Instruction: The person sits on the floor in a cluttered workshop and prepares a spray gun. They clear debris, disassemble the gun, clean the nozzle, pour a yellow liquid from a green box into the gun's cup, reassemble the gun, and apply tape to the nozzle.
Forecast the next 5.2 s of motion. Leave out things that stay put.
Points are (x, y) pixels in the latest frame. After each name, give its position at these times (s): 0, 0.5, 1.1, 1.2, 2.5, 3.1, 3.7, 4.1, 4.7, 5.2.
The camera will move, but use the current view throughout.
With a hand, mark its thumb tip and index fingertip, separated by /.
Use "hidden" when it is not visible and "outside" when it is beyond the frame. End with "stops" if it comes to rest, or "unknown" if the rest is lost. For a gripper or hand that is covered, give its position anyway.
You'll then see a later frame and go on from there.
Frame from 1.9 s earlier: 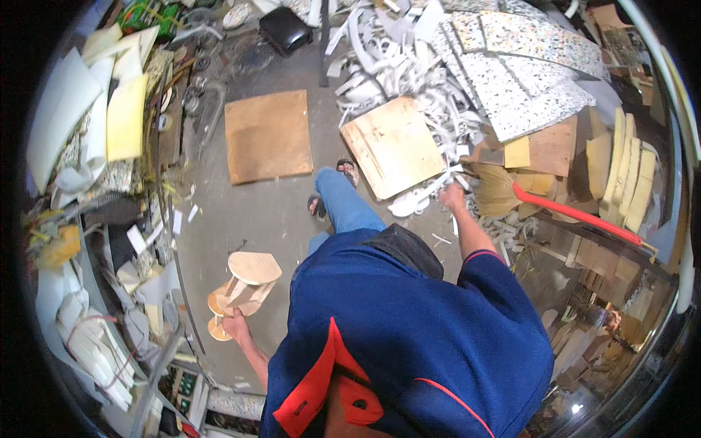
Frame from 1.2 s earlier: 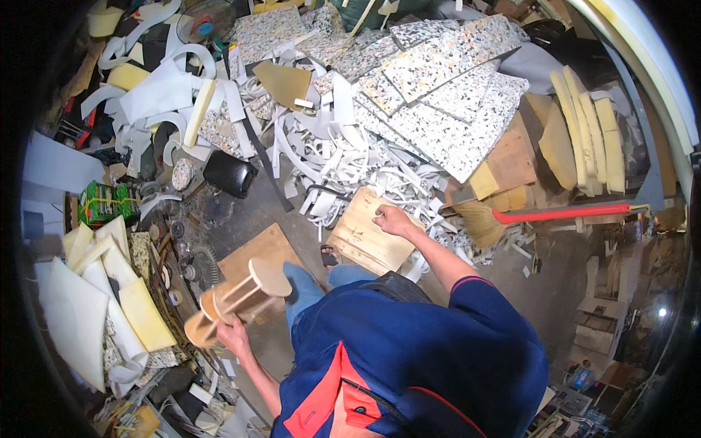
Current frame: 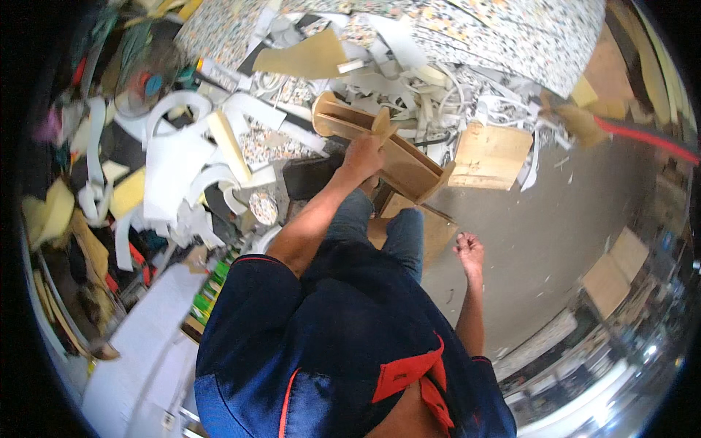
short wooden frame with rounded ends: (348, 120) (375, 91) (389, 56) (390, 54) (386, 88) (396, 83) (385, 89) (349, 111) (338, 109) (338, 109)
wooden frame with rounded ends: (414, 170) (411, 153) (416, 109) (416, 107) (385, 141) (385, 141) (385, 141) (385, 141) (368, 143) (374, 142)
left hand: (380, 149)/(374, 145) (387, 119)/(380, 113) (405, 70)/(403, 58) (408, 67)/(409, 53) (397, 100)/(409, 92) (399, 86)/(408, 75) (389, 86)/(385, 72) (355, 109)/(349, 97) (369, 144)/(376, 133) (373, 135)/(380, 131)
right hand: (459, 235)/(459, 236) (377, 265)/(378, 265) (337, 185)/(337, 189) (336, 179)/(336, 182) (353, 203)/(358, 207) (353, 210)/(357, 214) (360, 196)/(363, 198) (358, 196)/(361, 198) stops

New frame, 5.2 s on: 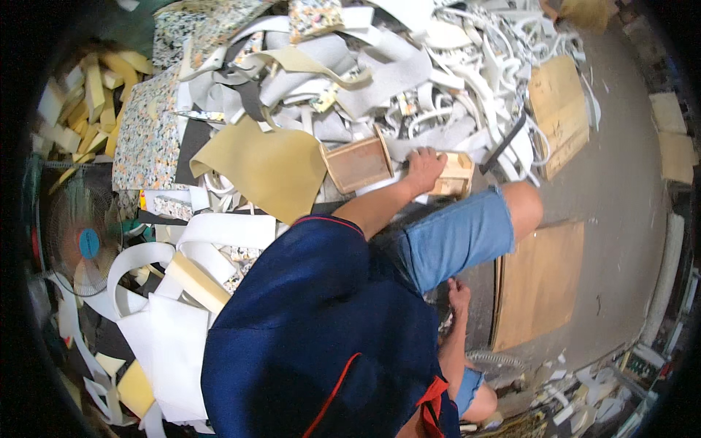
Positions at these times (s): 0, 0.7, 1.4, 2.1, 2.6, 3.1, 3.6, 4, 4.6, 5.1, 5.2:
wooden frame with rounded ends: (448, 173) (342, 110) (338, 111) (338, 111) (338, 111) hidden hidden hidden hidden hidden hidden
square brown plywood board: (539, 285) (539, 285) (539, 285) (539, 285) (539, 285) (534, 281) (535, 283) (580, 286) (585, 271) (590, 260) (594, 267)
coiled grey air hose: (495, 360) (495, 360) (495, 360) (495, 360) (495, 360) (495, 360) (495, 360) (495, 360) (495, 360) (473, 356) (477, 355)
left hand: (430, 173)/(436, 160) (328, 118)/(322, 100) (505, 224)/(503, 182) (483, 188)/(483, 166) (533, 241)/(523, 222) (500, 230)/(488, 225) (524, 208)/(516, 209) (624, 264)/(616, 244) (621, 234)/(617, 229) (611, 218)/(603, 203) (610, 229)/(608, 213)
right hand: (449, 279)/(453, 282) (450, 282)/(453, 284) (462, 275)/(459, 279) (450, 282)/(450, 282) (487, 315)/(486, 317) (496, 335)/(485, 345) (489, 331)/(484, 339) (501, 306)/(491, 299) (462, 362)/(450, 365) (462, 393)/(453, 392) (463, 392)/(458, 393)

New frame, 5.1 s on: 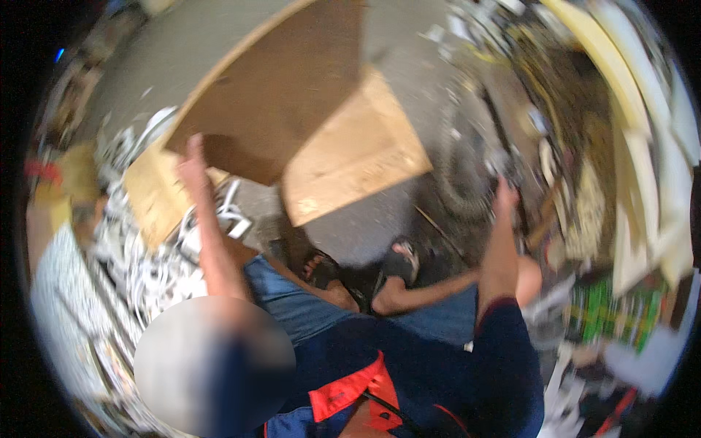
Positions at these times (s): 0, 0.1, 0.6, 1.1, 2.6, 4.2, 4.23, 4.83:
square brown plywood board: (274, 93) (274, 90) (274, 83) (323, 145) (325, 128) stops
metal spray gun with cup: (501, 166) (498, 165) (501, 175) (500, 170) (504, 288) (537, 261) (535, 259) (477, 205)
coiled grey air hose: (449, 181) (447, 175) (445, 174) (440, 184) (414, 280) (465, 167) (467, 166) (473, 170)
left hand: (194, 136)/(193, 143) (200, 136)/(195, 135) (203, 123)/(201, 124) (271, 204)/(285, 191) (469, 294)/(475, 293) (461, 145)/(450, 125) (465, 153)/(449, 132) (451, 174)/(459, 186)
right hand: (500, 174)/(504, 179) (500, 171)/(503, 173) (501, 189)/(506, 186) (517, 188)/(520, 185) (581, 311)/(556, 293) (531, 269)/(525, 269) (528, 268)/(522, 269) (467, 249)/(477, 237)

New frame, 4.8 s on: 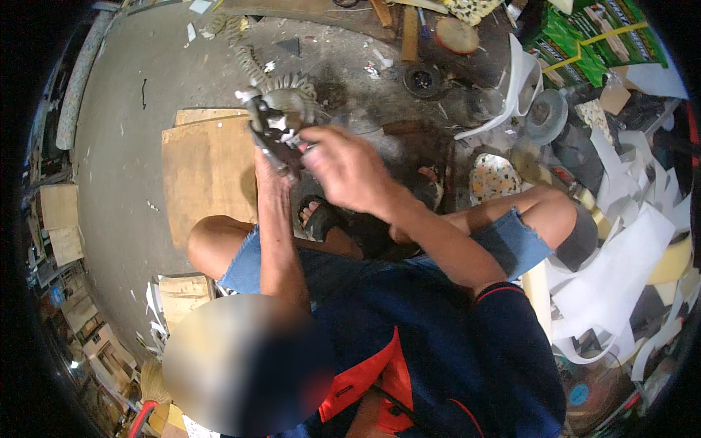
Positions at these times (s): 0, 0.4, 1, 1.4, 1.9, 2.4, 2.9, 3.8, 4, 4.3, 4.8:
metal spray gun with cup: (278, 123) (214, 138) (214, 127) (216, 126) (236, 118) (210, 126) (222, 136) (213, 176) (225, 181) (224, 195) (223, 190)
long knife with wooden handle: (378, 130) (367, 135) (379, 185) (340, 167) (294, 119) (362, 96) (360, 155) (380, 129) stops
left hand: (249, 124)/(277, 114) (185, 139)/(214, 113) (194, 134)/(219, 110) (192, 139)/(221, 110) (210, 131)/(231, 108) (188, 139)/(210, 110) (188, 150)/(218, 124) (196, 172)/(210, 161) (210, 179)/(219, 170) (208, 193)/(213, 181) (216, 195)/(214, 181)
right hand: (315, 162)/(320, 137) (404, 136)/(397, 123) (394, 219)/(394, 186) (370, 229)/(368, 200) (315, 192)/(318, 167) (363, 164)/(378, 137) (349, 148)/(362, 126) (222, 169)/(235, 170) (233, 178)/(243, 179) (230, 187)/(238, 187) (229, 184)/(238, 189)

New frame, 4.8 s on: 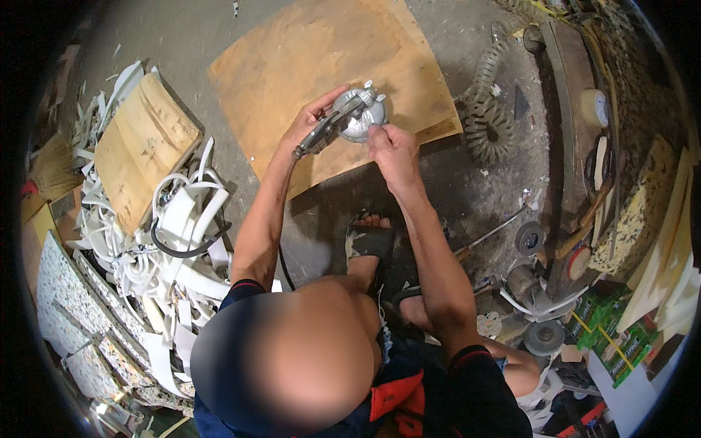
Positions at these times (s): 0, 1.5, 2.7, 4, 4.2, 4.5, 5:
metal spray gun with cup: (350, 116) (367, 124) (367, 124) (373, 136) (371, 133) (379, 147) (380, 147)
strip of clear plastic film: (378, 127) (376, 73) (369, 86) (380, 100) stops
left hand: (342, 113)/(347, 89) (369, 69)/(371, 73) (365, 81)/(363, 69) (372, 132)/(364, 91) (371, 132)/(359, 94) (378, 151)/(368, 98) (380, 151)/(364, 99)
right hand: (368, 126)/(367, 140) (382, 64)/(388, 80) (377, 91)/(377, 86) (386, 102)/(388, 102) (386, 93)/(388, 93) (396, 91)/(397, 89) (387, 103)/(388, 101)

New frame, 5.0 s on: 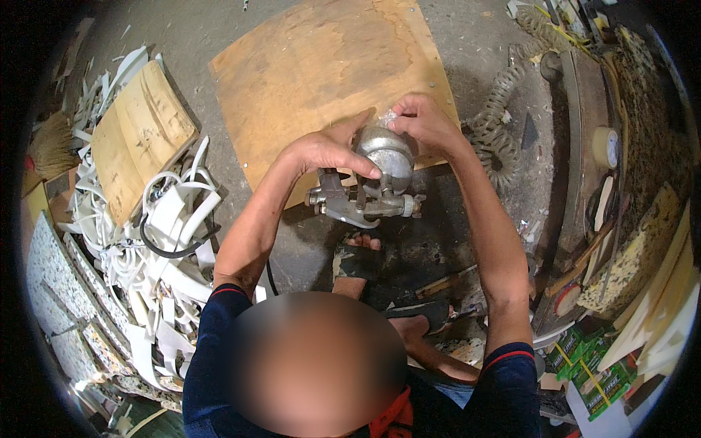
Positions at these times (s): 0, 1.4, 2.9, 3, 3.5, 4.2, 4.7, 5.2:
metal spray gun with cup: (378, 171) (379, 194) (351, 123) (353, 122) (288, 102) (413, 205) (417, 210) (486, 383)
strip of clear plastic film: (387, 117) (402, 116) (391, 131) (396, 126) (459, 143) (503, 241) (515, 238) (543, 378)
left hand: (377, 178)/(367, 116) (370, 204)/(385, 104) (331, 126)/(340, 114) (336, 127)/(337, 118) (270, 110)/(307, 87) (401, 202)/(403, 198) (404, 213)/(400, 200) (527, 241)/(546, 202)
right hand: (391, 122)/(392, 119) (410, 122)/(412, 123) (389, 137)/(401, 132) (393, 134)/(398, 132) (479, 157)/(478, 158) (515, 260)/(513, 258) (524, 261)/(526, 255) (531, 382)/(534, 383)

